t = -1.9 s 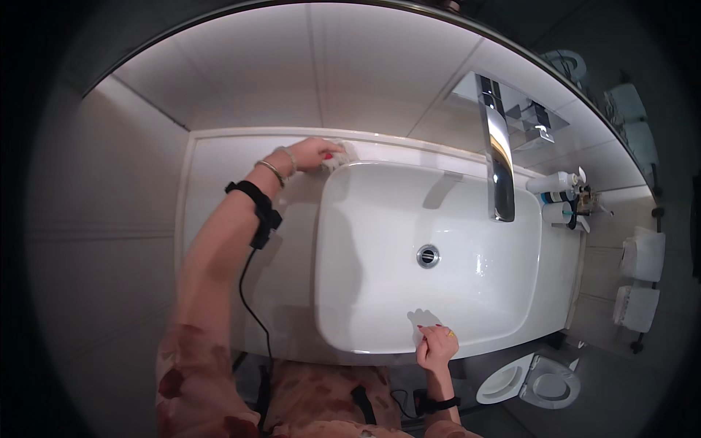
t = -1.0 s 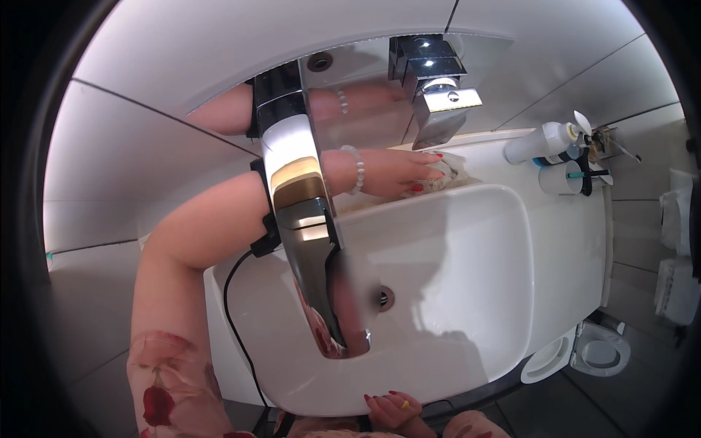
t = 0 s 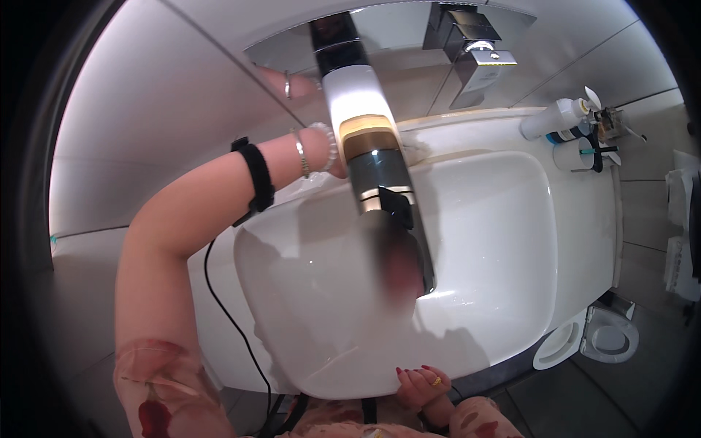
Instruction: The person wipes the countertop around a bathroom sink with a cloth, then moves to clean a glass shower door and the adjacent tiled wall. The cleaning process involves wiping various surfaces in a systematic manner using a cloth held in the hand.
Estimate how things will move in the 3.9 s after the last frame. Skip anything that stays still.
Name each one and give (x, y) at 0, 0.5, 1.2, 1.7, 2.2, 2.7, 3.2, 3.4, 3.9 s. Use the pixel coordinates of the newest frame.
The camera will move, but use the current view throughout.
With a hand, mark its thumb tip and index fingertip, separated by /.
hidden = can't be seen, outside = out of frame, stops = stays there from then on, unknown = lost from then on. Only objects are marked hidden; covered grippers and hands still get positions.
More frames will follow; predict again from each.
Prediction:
pale beige cleaning cloth: (412, 150) (237, 208) (250, 265) (262, 192) (289, 286) (214, 214) (250, 210) (184, 224) (274, 262)
left hand: (357, 171)/(382, 164) (226, 242)/(233, 233) (222, 285)/(213, 265) (276, 218)/(278, 195) (294, 314)/(306, 301) (226, 226)/(220, 209) (260, 231)/(254, 212) (198, 234)/(186, 223) (291, 283)/(286, 267)
right hand: (402, 380)/(401, 375) (424, 364)/(420, 354) (440, 355)/(438, 348) (445, 357)/(445, 350) (445, 357)/(446, 350) (448, 356)/(449, 348) (455, 351)/(457, 344) (453, 352)/(454, 345) (449, 340)/(449, 334)

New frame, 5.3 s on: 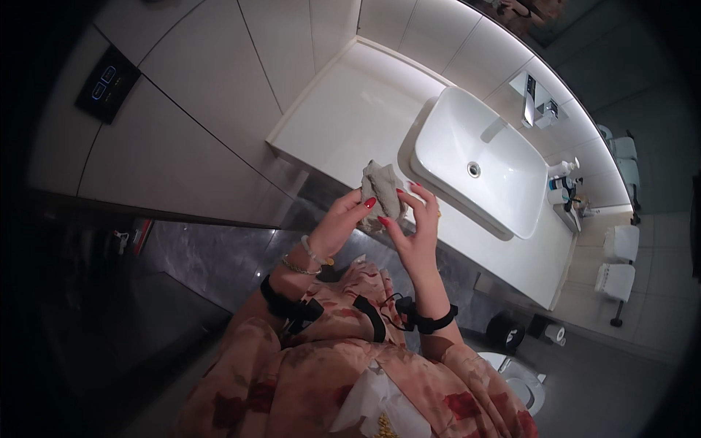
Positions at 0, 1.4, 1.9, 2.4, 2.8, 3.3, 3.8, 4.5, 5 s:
pale beige cleaning cloth: (382, 194) (328, 206) (328, 207) (346, 173) (354, 154) (345, 162) (333, 158) (364, 98) (369, 105)
left hand: (370, 200)/(381, 188) (296, 176)/(333, 186) (284, 167)/(309, 176) (316, 158)/(314, 159) (326, 165)/(317, 166) (318, 164)/(309, 156) (304, 170)/(295, 149) (303, 182)/(294, 152) (303, 182)/(294, 156)
right hand: (390, 217)/(400, 197) (379, 239)/(351, 228) (369, 218)/(367, 210) (380, 178)/(381, 179) (380, 179)/(384, 174) (371, 161)/(377, 152) (319, 181)/(318, 156) (349, 106)/(355, 89) (353, 111)/(360, 94)

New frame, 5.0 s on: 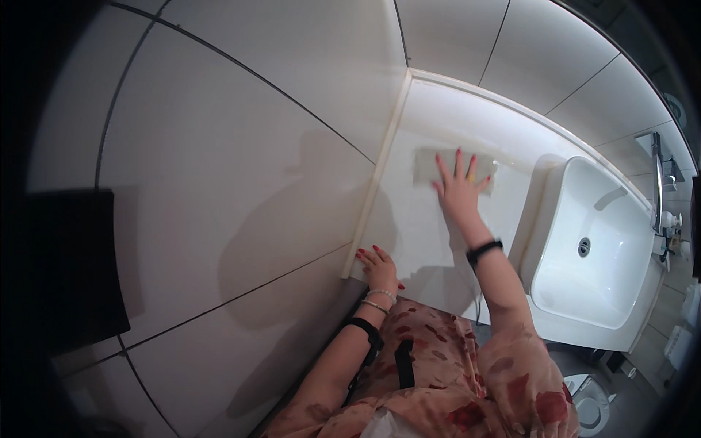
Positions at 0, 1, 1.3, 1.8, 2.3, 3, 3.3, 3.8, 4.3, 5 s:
pale beige cleaning cloth: (453, 172) (496, 276) (462, 262) (427, 263) (495, 286) (594, 315) (591, 317) (520, 289) (567, 305) (601, 270)
left hand: (393, 276)/(376, 249) (381, 291)/(378, 269) (367, 294)/(366, 293) (402, 297)/(407, 279) (476, 314)/(490, 289) (544, 334)/(559, 316) (513, 322)/(522, 302) (489, 318)/(496, 294) (541, 319)/(551, 306) (576, 329)/(584, 314)
right hand: (434, 183)/(438, 157) (475, 292)/(488, 274) (434, 268)/(452, 252) (412, 288)/(410, 272) (484, 305)/(488, 286) (580, 322)/(592, 311) (575, 316)/(589, 307) (503, 310)/(511, 288) (551, 319)/(561, 303) (586, 284)/(594, 266)

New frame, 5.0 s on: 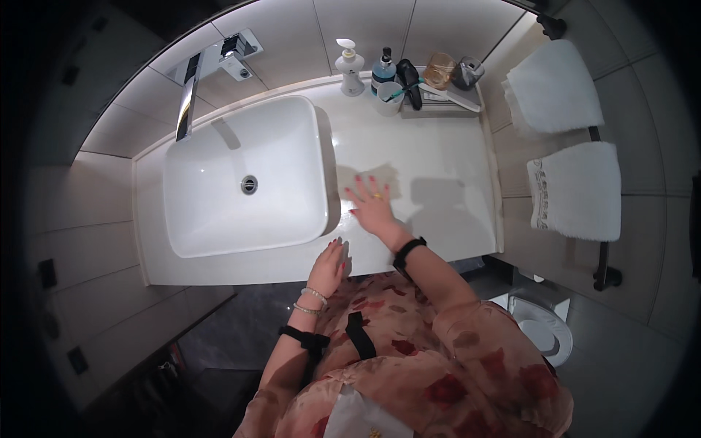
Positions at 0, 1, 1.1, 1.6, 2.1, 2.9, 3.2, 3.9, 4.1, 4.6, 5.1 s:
pale beige cleaning cloth: (368, 183) (391, 222) (404, 187) (392, 141) (379, 181) (406, 207) (366, 236) (305, 260) (353, 252) (400, 246) (276, 256)
left hand: (343, 263)/(344, 243) (351, 272)/(343, 247) (355, 273)/(346, 248) (350, 274)/(339, 248) (350, 270)/(338, 249) (356, 266)/(338, 240) (317, 283)/(319, 262) (295, 294)/(292, 295) (288, 294)/(286, 300) (293, 302)/(294, 305) (276, 307)/(280, 306)
right hand: (353, 208)/(347, 185) (383, 250)/(378, 226) (389, 208)/(392, 183) (383, 166)/(382, 144) (359, 206)/(363, 182) (386, 226)/(393, 207) (372, 256)/(362, 241) (307, 285)/(297, 273) (354, 271)/(353, 266) (387, 261)/(396, 232) (280, 264)/(262, 251)

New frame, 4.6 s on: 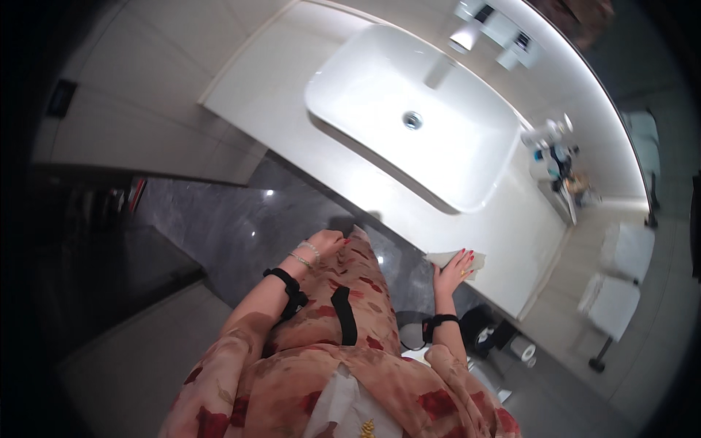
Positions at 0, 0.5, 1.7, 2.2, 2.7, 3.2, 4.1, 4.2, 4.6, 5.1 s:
pale beige cleaning cloth: (457, 263) (362, 189) (328, 126) (236, 170) (153, 346) (174, 392) outside outside outside outside
left hand: (344, 239)/(338, 242) (322, 231)/(322, 233) (229, 320)/(234, 324) (225, 307)/(235, 315) (155, 351)/(157, 345) (178, 396)/(174, 400) outside outside outside outside
right hand: (434, 266)/(464, 251) (357, 199)/(353, 175) (315, 142)/(314, 116) (233, 176)/(234, 171) (152, 336)/(153, 343) (173, 392)/(177, 389) outside outside outside outside

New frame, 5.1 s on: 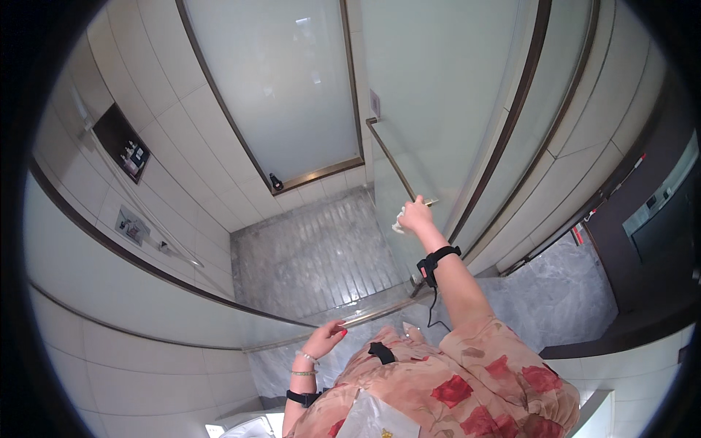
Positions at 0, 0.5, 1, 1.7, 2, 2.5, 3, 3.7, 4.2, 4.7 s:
pale beige cleaning cloth: (400, 221) (399, 227) (401, 240) (413, 259) (419, 265) (423, 268) (421, 262) (375, 197) (234, 237) (296, 14)
frosted glass shower door with bar handle: (438, 126) (417, 120) (380, 128) (330, 170) (322, 191) (314, 208) (308, 201) (304, 204) (298, 205) (306, 206)
left hand: (344, 334)/(345, 323) (341, 309)/(341, 298) (336, 288)/(334, 277) (317, 254)/(306, 232) (312, 259)/(309, 251) (316, 282)/(310, 285) (315, 284)/(312, 285) (321, 282)/(314, 283) (319, 283)/(314, 282) (323, 286)/(319, 286)
right hand: (401, 219)/(406, 211) (399, 228)/(404, 218) (403, 241)/(405, 230) (416, 263)/(416, 251) (422, 271)/(422, 256) (427, 272)/(427, 253) (425, 267)/(427, 255) (383, 206)/(387, 175) (241, 250)/(223, 250) (316, 48)/(269, 16)

